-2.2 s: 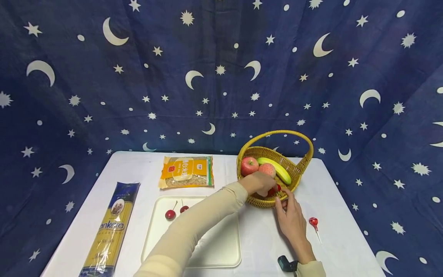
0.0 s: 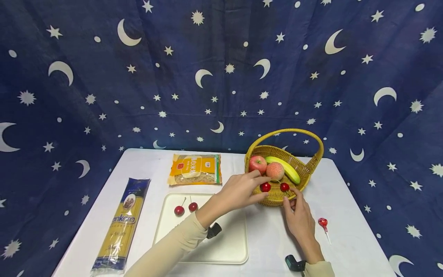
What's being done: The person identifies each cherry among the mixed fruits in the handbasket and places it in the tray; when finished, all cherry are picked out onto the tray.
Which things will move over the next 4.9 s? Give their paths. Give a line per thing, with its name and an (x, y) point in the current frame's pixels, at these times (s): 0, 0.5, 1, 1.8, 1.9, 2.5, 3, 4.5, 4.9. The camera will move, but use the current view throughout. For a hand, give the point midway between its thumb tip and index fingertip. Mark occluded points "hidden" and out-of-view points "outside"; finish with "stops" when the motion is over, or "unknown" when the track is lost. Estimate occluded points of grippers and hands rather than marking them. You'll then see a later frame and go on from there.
red cherry: (265, 187) (242, 191) (209, 196) (193, 223) stops
left hand: (271, 188) (247, 192) (214, 197) (196, 223) (197, 226) (198, 228) (198, 223) (246, 198) (262, 194)

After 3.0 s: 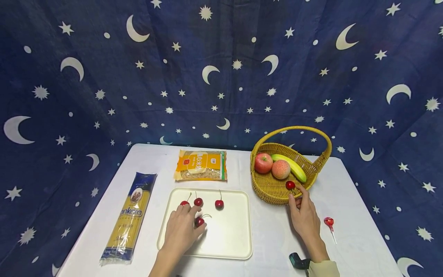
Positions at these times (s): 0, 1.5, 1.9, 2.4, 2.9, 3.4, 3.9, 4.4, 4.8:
left hand: (203, 218) (251, 195) (267, 192) (287, 184) (290, 186) (293, 187) (291, 191) (291, 191) (286, 190)

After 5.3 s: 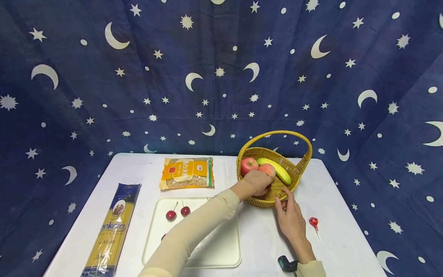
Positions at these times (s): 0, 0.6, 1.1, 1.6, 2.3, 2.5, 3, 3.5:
red cherry: hidden (268, 181) (262, 182) (245, 183) (206, 191) (198, 196) (197, 218) hidden
left hand: (269, 189) (269, 185) (264, 185) (249, 185) (211, 192) (203, 198) (201, 220) unknown

